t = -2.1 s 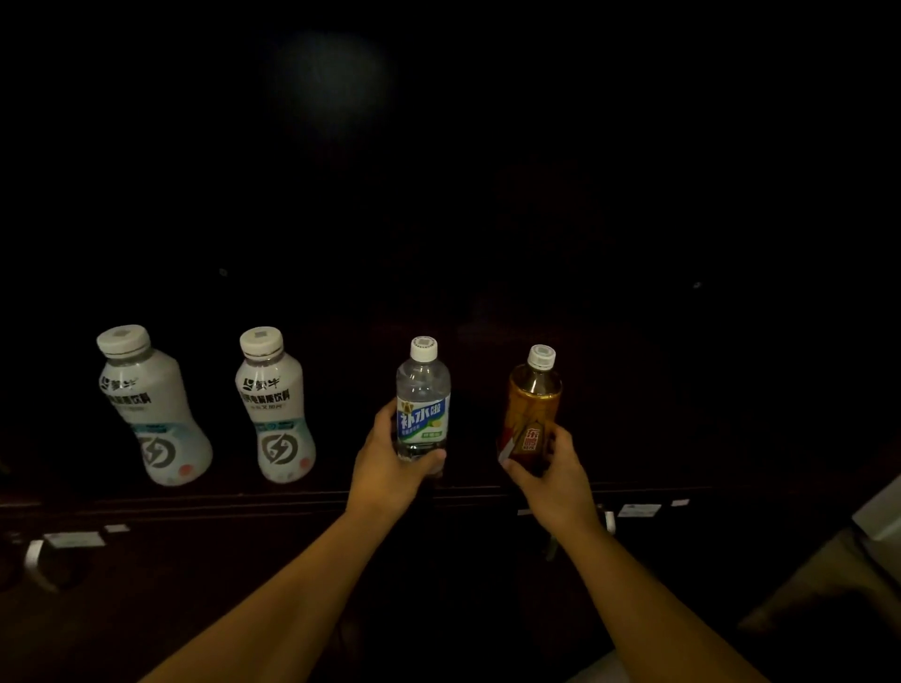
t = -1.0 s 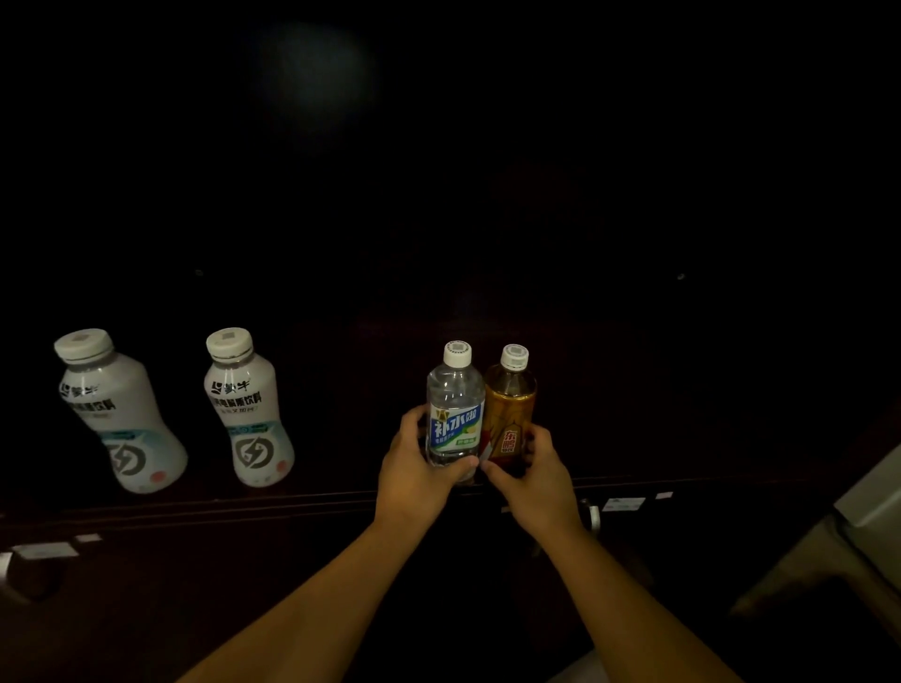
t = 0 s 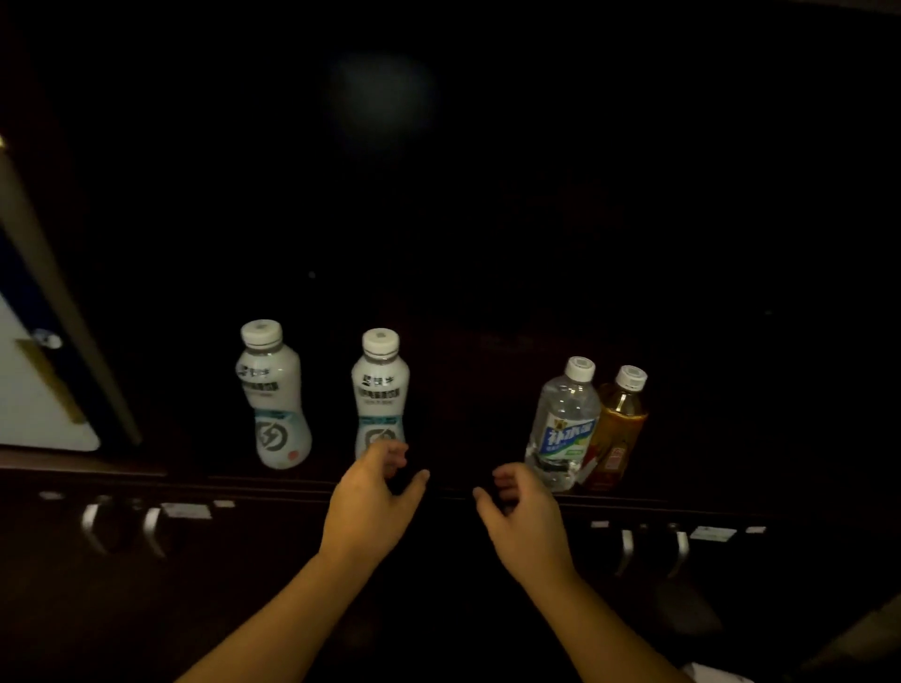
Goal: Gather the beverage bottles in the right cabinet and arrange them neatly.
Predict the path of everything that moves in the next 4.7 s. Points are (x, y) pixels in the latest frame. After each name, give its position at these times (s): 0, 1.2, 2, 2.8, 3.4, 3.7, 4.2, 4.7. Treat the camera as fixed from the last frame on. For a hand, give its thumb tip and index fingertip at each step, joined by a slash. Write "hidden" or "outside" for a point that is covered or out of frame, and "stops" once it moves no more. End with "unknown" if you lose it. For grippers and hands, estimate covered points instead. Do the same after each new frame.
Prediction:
clear water bottle with blue-green label: (565, 427) (565, 427) (565, 427) (565, 427) (560, 422) (557, 421) (550, 421) (506, 418)
amber tea bottle: (615, 430) (615, 430) (615, 430) (615, 430) (614, 428) (610, 427) (601, 425) (556, 419)
white drink bottle with teal label: (273, 396) (263, 396) (255, 398) (247, 393) stops
white drink bottle with teal label: (380, 397) (335, 397) (302, 397) (306, 404) stops
left hand: (427, 476)/(408, 450) (287, 457)/(255, 422) (277, 458)/(245, 424) (380, 472)/(371, 465) (576, 487)/(524, 422) (565, 473)/(524, 423) (550, 469)/(527, 419) (505, 466)/(482, 415)
right hand: (476, 491)/(489, 475) (329, 462)/(355, 425) (298, 461)/(327, 424) (417, 461)/(423, 452) (598, 476)/(638, 445) (589, 481)/(627, 440) (588, 474)/(611, 443) (548, 470)/(568, 437)

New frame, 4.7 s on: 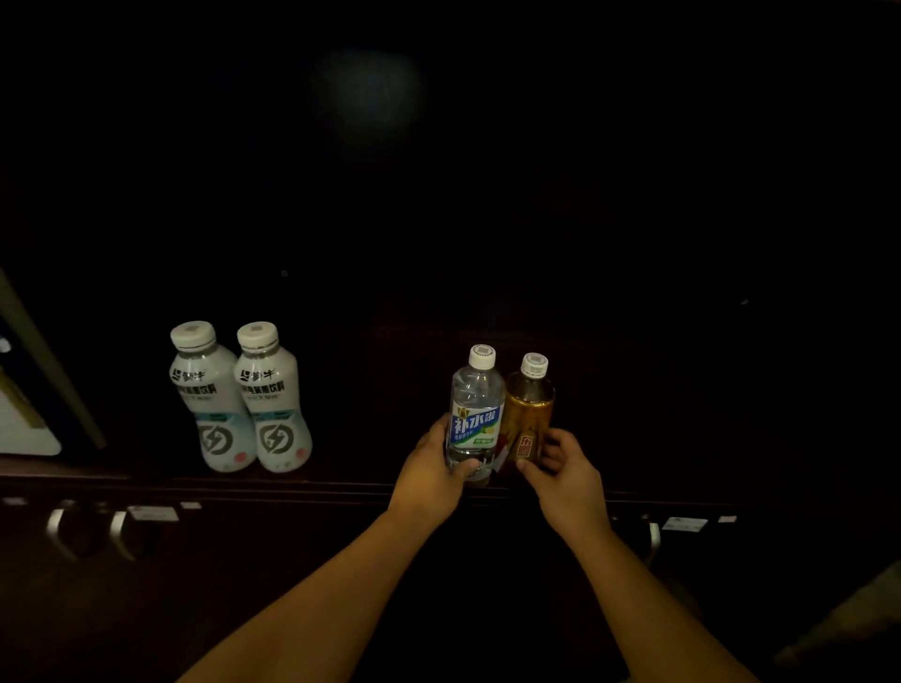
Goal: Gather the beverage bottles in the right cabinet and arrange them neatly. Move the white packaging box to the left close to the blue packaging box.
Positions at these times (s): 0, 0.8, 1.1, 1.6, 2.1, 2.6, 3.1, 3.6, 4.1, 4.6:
clear water bottle with blue-green label: (476, 414) (399, 410) (376, 408) (338, 399) (336, 405) (326, 408) (330, 409) stops
amber tea bottle: (527, 414) (452, 410) (432, 407) (413, 405) (403, 403) (394, 404) (394, 409) (385, 412) stops
left hand: (474, 462)/(452, 411) (395, 458)/(377, 415) (376, 456)/(357, 417) (356, 413)/(333, 399) (344, 356)/(349, 319) (331, 350)/(335, 315) (329, 350)/(333, 318) (275, 391)/(286, 345) (30, 460)/(34, 433) outside
right hand: (518, 464)/(539, 432) (444, 460)/(464, 428) (422, 457)/(443, 426) (402, 454)/(422, 424) (392, 453)/(412, 423) (386, 453)/(401, 425) (386, 458)/(399, 430) (363, 456)/(387, 430) (129, 451)/(147, 452) outside/(6, 415)

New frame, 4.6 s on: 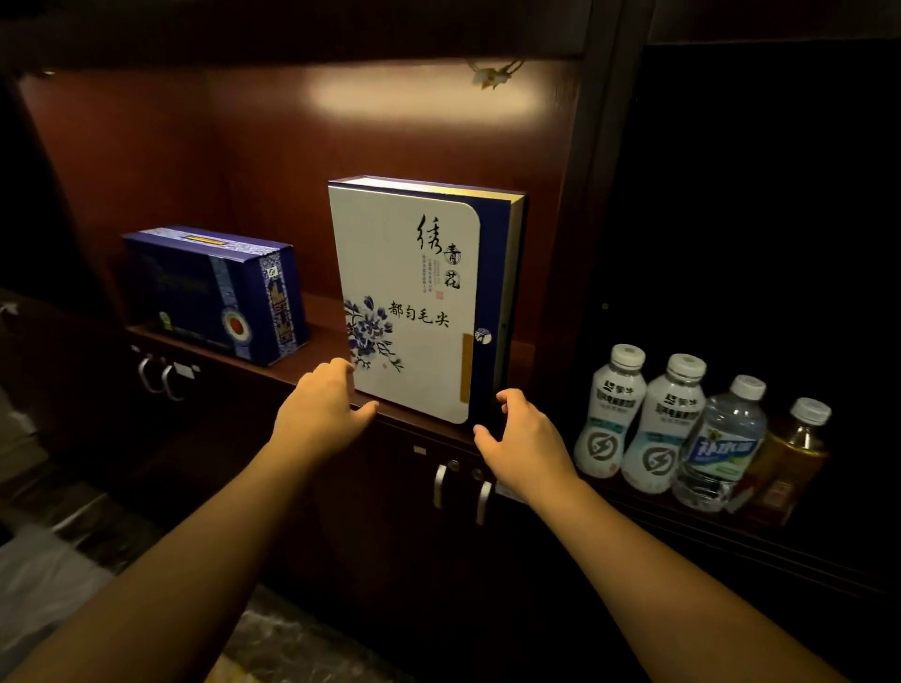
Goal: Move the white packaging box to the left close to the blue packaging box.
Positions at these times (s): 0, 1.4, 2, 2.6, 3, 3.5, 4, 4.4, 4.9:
white tea box with blue flowers: (422, 300) (437, 297) (394, 289) (358, 282) (363, 285) (352, 282) stops
blue patterned packaging box: (215, 294) (215, 294) (215, 294) (215, 294) (215, 294) (223, 299) stops
left hand: (382, 405)/(353, 368) (377, 347)/(356, 316) (338, 334)/(320, 306) (306, 326)/(292, 303) (256, 280)/(250, 277) (228, 283)/(274, 237) (246, 282)/(288, 242) (254, 285)/(299, 247) (258, 282)/(301, 245)
right hand: (476, 423)/(498, 390) (454, 376)/(494, 365) (408, 364)/(452, 357) (373, 354)/(404, 346) (368, 354)/(399, 346) (357, 347)/(378, 336) (363, 351)/(385, 341) stops

